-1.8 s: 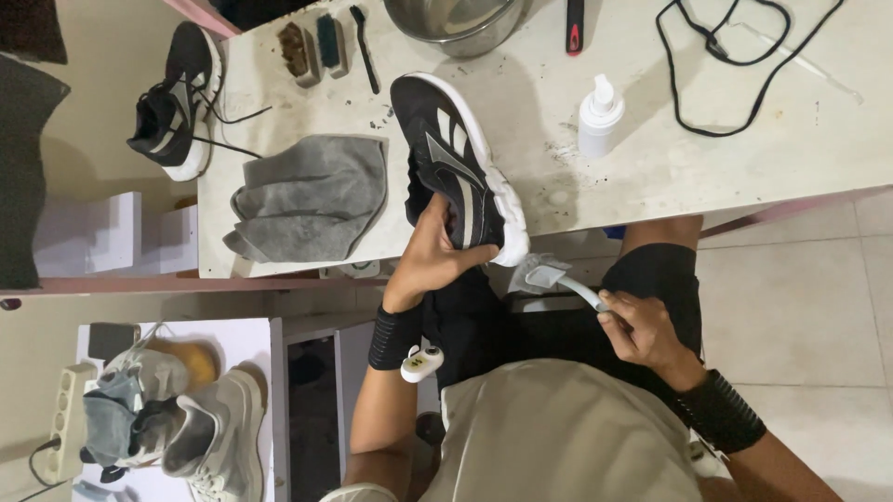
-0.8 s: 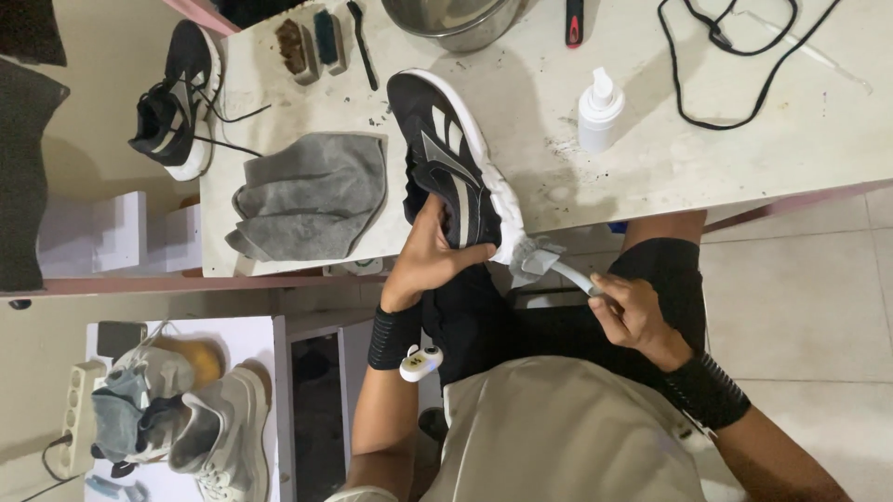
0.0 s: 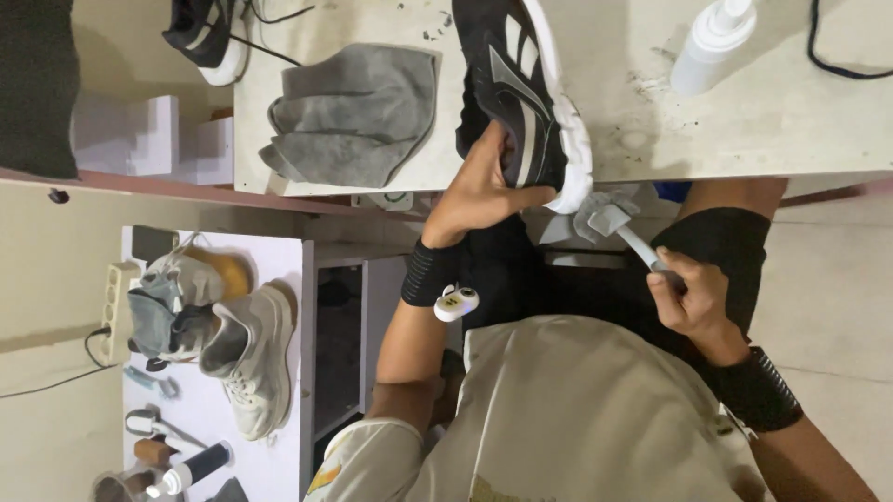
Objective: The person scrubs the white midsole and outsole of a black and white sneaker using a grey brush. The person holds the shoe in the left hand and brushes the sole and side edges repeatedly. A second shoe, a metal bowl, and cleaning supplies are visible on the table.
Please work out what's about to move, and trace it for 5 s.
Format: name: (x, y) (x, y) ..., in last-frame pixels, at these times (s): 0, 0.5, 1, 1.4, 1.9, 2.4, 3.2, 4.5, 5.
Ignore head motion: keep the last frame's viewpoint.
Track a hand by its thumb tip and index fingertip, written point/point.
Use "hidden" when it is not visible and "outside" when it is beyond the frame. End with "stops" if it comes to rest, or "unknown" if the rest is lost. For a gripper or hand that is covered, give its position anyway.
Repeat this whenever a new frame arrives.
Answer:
black and white sneaker: (522, 86) (531, 84) (536, 83) (527, 86) (514, 81) (509, 83) (484, 100) (487, 136) (482, 141)
grey long-handled brush: (638, 245) (628, 205) (621, 201) (638, 233) (630, 229) (626, 190) (610, 178) (591, 158) (567, 100)
left hand: (554, 188)/(540, 131) (539, 189)/(536, 108) (544, 190)/(541, 105) (538, 193)/(535, 110) (538, 196)/(531, 115) (530, 201)/(526, 113) (501, 202)/(499, 148) (479, 240)/(494, 178) (482, 244)/(492, 176)
right hand: (655, 277)/(665, 253) (659, 244)/(653, 217) (659, 240)/(653, 218) (667, 270)/(663, 247) (651, 272)/(655, 242) (658, 238)/(654, 211) (654, 215)/(637, 190) (621, 199)/(614, 188) (596, 138)/(592, 123)

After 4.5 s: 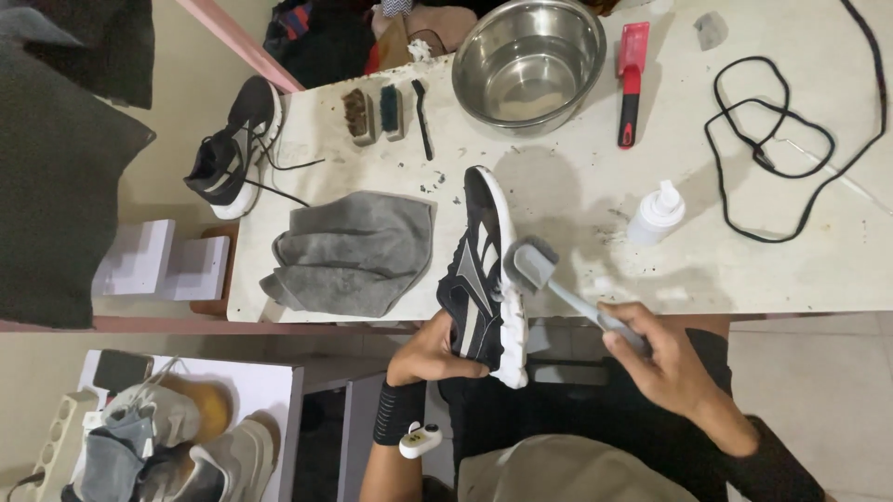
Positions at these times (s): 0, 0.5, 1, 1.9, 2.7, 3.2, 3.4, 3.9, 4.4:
black and white sneaker: (483, 276) (480, 283) (485, 285) (494, 288) (497, 239) (493, 215) (499, 213) (495, 212) (488, 220)
grey long-handled brush: (576, 301) (551, 254) (561, 248) (573, 246) (597, 318) (598, 311) (611, 342) (616, 339) (608, 330)
left hand: (479, 371)/(490, 313) (484, 376)/(490, 313) (484, 379)/(494, 316) (475, 386)/(476, 357) (506, 328)/(508, 276) (522, 298)/(515, 245) (535, 288)/(522, 242) (521, 278)/(508, 230) (517, 289)/(491, 235)
right hand: (607, 338)/(598, 326) (579, 286)/(573, 271) (591, 284)/(586, 269) (603, 282)/(602, 271) (636, 355)/(619, 328) (633, 354)/(626, 334) (633, 386)/(629, 365) (642, 379)/(637, 360) (638, 370)/(633, 354)

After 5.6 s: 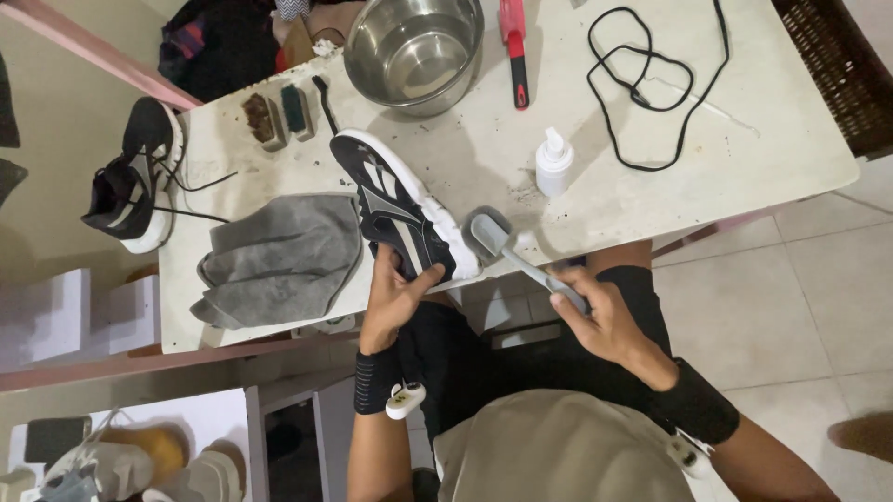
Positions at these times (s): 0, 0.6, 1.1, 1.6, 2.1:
grey long-handled brush: (529, 269) (526, 211) (528, 181) stops
white foam pump bottle: (553, 165) (553, 165) (553, 165) (558, 159) (570, 93)
right hand: (555, 296)/(548, 283) (547, 244)/(542, 229) (545, 212)/(565, 197) (541, 196)/(583, 148) (554, 115)/(581, 96)

